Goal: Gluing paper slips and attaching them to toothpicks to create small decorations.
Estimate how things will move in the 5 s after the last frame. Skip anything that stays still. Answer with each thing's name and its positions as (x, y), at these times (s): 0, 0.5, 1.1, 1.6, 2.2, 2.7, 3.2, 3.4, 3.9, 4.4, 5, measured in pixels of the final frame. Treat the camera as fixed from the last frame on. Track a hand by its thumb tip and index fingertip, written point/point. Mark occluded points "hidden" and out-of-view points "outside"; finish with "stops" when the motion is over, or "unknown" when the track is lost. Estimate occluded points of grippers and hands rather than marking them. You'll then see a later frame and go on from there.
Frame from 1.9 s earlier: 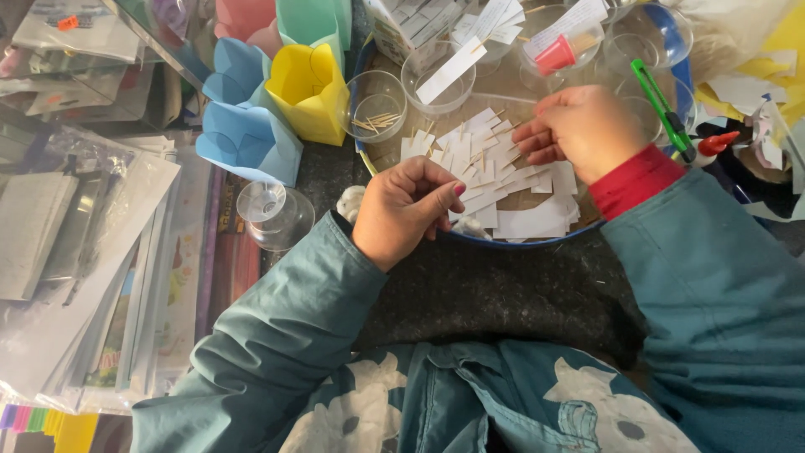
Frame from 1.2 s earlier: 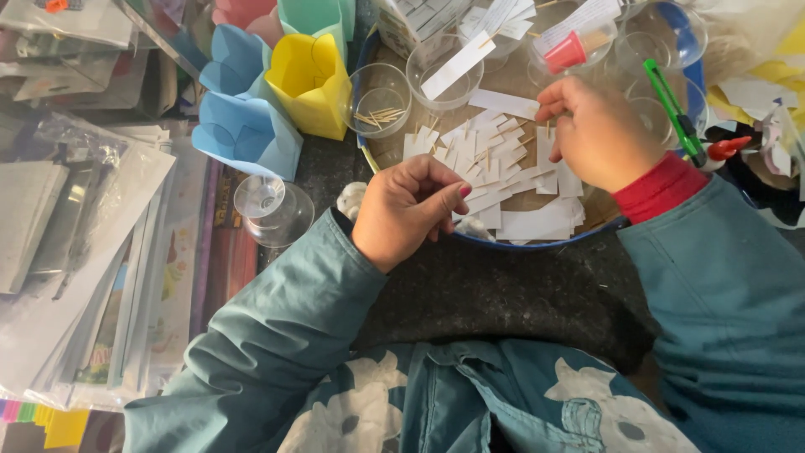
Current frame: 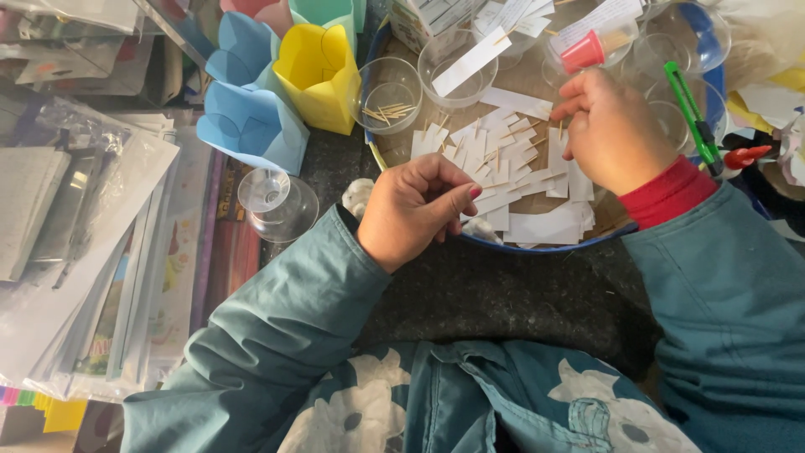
stack of white paper slips: (595, 24) (595, 24) (595, 24) (595, 24) (595, 24) (595, 24) (595, 24) (602, 23) (625, 0) (599, 35) (527, 133)
left hand: (474, 194)/(467, 195) (473, 193)/(468, 194) (469, 190)/(463, 191) (477, 198)/(458, 205) (473, 195)/(458, 209) (470, 196)/(454, 210) (470, 199)/(453, 214) (470, 200)/(455, 213) (472, 202)/(455, 215) (455, 193)/(488, 165) (477, 209)/(515, 171)
right hand: (587, 119)/(566, 96) (586, 120)/(566, 95) (636, 85)/(636, 51) (626, 85)/(645, 87) (764, 32)/(787, 25) outside outside outside outside (638, 48)/(660, 72) (582, 134)/(587, 116)

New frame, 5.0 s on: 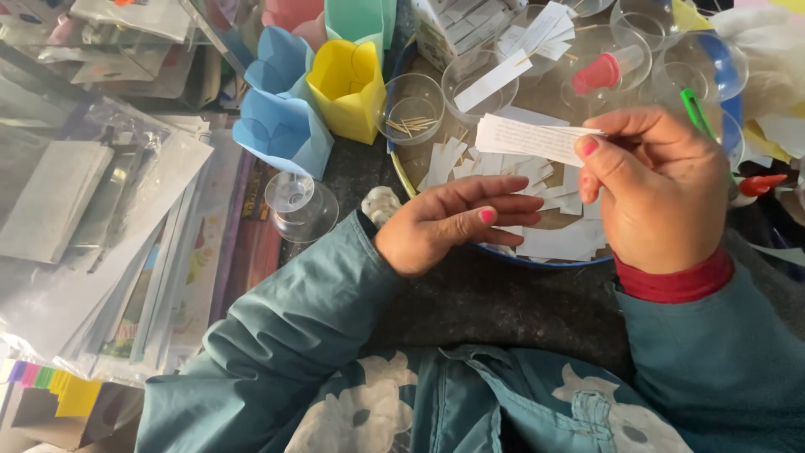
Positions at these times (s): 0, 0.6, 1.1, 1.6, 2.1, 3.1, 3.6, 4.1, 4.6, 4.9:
stack of white paper slips: (538, 140) (459, 174) (475, 192) (483, 191) (466, 179) (474, 183) (489, 191) (467, 178) stops
single white paper slip: hidden hidden hidden hidden (526, 168) (496, 208) (491, 197) (469, 185) stops
left hand: (487, 215)/(524, 183) (467, 194)/(505, 153) (490, 210)/(507, 214) (492, 215)/(508, 219) (477, 191)/(492, 194) (476, 194)/(502, 203) (487, 200)/(498, 197) (468, 184)/(475, 183) stops
right hand: (588, 150)/(593, 133) (483, 228)/(472, 217) (505, 196)/(521, 177) (495, 204)/(508, 195) (550, 191)/(568, 205) (517, 204)/(520, 170) (522, 189)/(537, 146) outside (717, 219)/(738, 183) (704, 207)/(731, 192)

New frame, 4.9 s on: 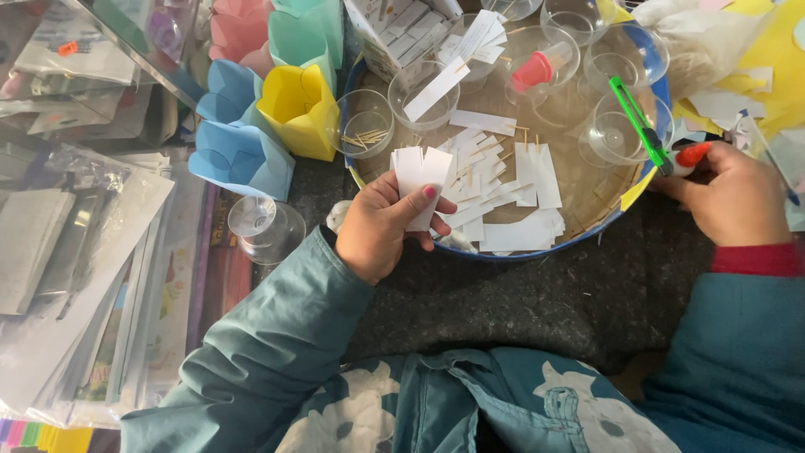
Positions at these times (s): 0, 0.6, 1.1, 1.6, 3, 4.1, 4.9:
stack of white paper slips: (421, 185) (422, 184) (434, 189) (438, 192) (442, 192) (453, 208) (454, 208)
white glue bottle with orange nozzle: (677, 164) (733, 132) (504, 145) (490, 149) (505, 151) (502, 165) (508, 165)
single white paper slip: (430, 190) (431, 190) (442, 196) (448, 200) (451, 200) (462, 215) (462, 216)
left hand: (428, 190)/(435, 184) (429, 191)/(432, 185) (441, 204)/(448, 195) (445, 208)/(452, 197) (447, 208)/(454, 195) (457, 224)/(465, 215) (458, 225)/(465, 216)
right hand: (662, 186)/(685, 168) (748, 134)/(758, 62) (514, 163)/(528, 131) (495, 164)/(511, 139) (495, 163)/(512, 141) (488, 178)/(501, 149) (487, 177)/(504, 149)

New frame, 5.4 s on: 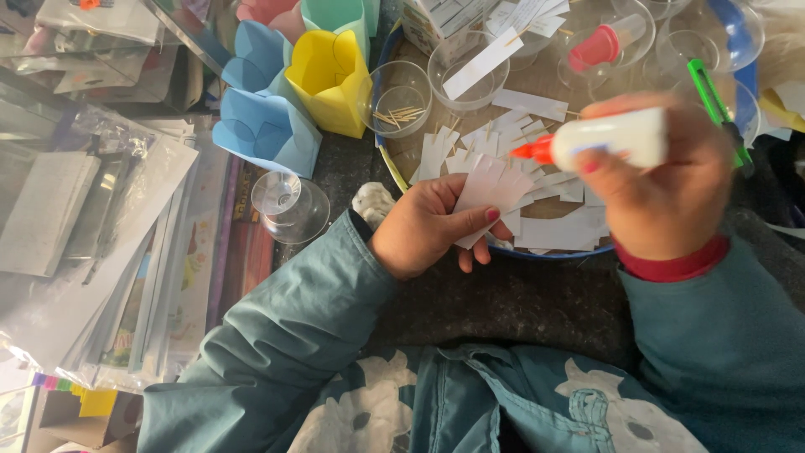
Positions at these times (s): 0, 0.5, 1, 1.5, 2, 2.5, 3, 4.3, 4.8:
stack of white paper slips: (487, 198) (477, 184) (472, 175) (473, 173) (462, 164) (310, 107) (341, 109) (361, 112) (441, 157)
white glue bottle with orange nozzle: (605, 141) (721, 152) (785, 158) (736, 168) (733, 185) stops
single white paper slip: (496, 206) (487, 195) (480, 184) (482, 181) (473, 170) (327, 109) (356, 111) (375, 115) (452, 165)
left hand: (490, 216)/(499, 206) (477, 196)/(485, 189) (477, 186)/(485, 183) (477, 186)/(486, 179) (470, 179)/(476, 171) (321, 120)/(330, 99) (347, 118)/(363, 100) (366, 120)/(380, 102) (445, 171)/(455, 156)
right hand: (581, 156)/(600, 122) outside (734, 169)/(787, 136) (719, 164)/(755, 164) (777, 138)/(761, 125) (401, 87)/(404, 82) (390, 91)/(394, 91) (422, 96)/(411, 88) (530, 118)/(526, 102)

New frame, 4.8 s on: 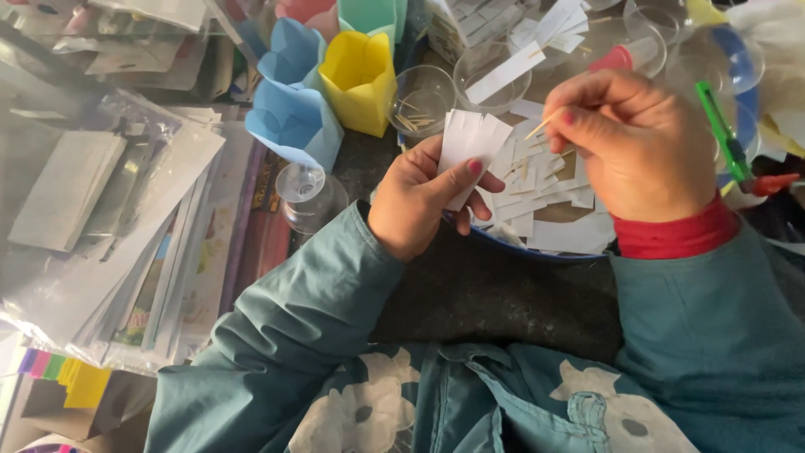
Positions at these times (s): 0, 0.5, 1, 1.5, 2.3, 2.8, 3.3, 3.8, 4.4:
stack of white paper slips: (469, 155) (485, 170) (487, 174) (487, 175) (487, 175) (485, 175) (486, 174) (484, 172) (481, 169)
single white paper slip: (479, 162) (497, 179) (499, 181) (498, 183) (497, 183) (496, 182) (495, 182) (494, 179) (492, 176)
wooden toothpick: (542, 126) (520, 143) (522, 146) (521, 146) (522, 147) (520, 144) (522, 144) (519, 136) (518, 133)
left hand: (473, 167)/(483, 155) (488, 186)/(496, 175) (491, 189)/(499, 176) (488, 188)/(496, 173) (488, 189)/(497, 170) (488, 189)/(498, 169) (488, 189)/(498, 172) (486, 185)/(495, 171) (484, 181)/(496, 168)
right hand: (561, 121)/(558, 106) (540, 135)/(534, 128) (541, 134)/(535, 131) (542, 136)/(535, 130) (544, 136)/(534, 132) (546, 132)/(533, 126) (547, 128)/(533, 123) (548, 136)/(533, 138) (528, 156)/(520, 152)

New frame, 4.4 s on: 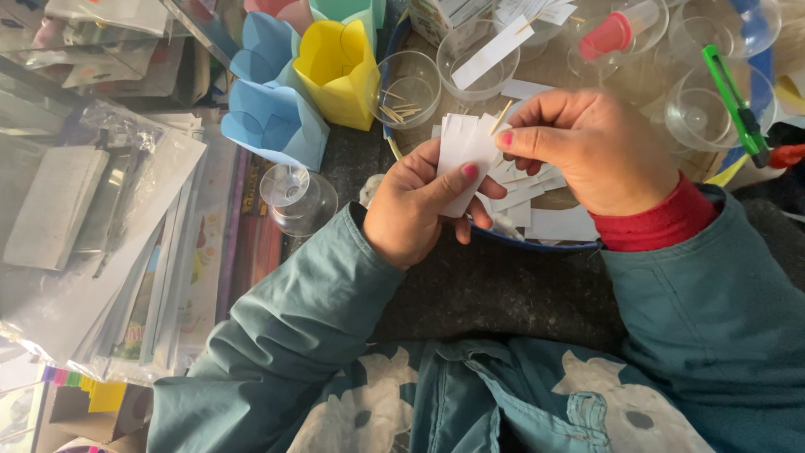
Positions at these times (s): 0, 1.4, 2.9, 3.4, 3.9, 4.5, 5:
stack of white paper slips: (464, 160) (437, 145) (416, 134) (385, 123) (376, 121) stops
single white paper slip: (477, 166) (507, 131) (483, 150) (465, 147) (446, 179) (445, 186) (445, 187)
wooden toothpick: (501, 118) (549, 87) (514, 115) (469, 104) hidden hidden hidden
left hand: (468, 172)/(480, 157) (448, 147)/(462, 137) (426, 134)/(442, 121) (392, 121)/(410, 106) (382, 121)/(402, 105) stops
right hand: (512, 142)/(505, 139) (552, 104)/(544, 104) (521, 126)/(512, 134) (485, 112)/(482, 122) (453, 145)/(459, 158) (466, 137)/(463, 151) (441, 155)/(444, 172)

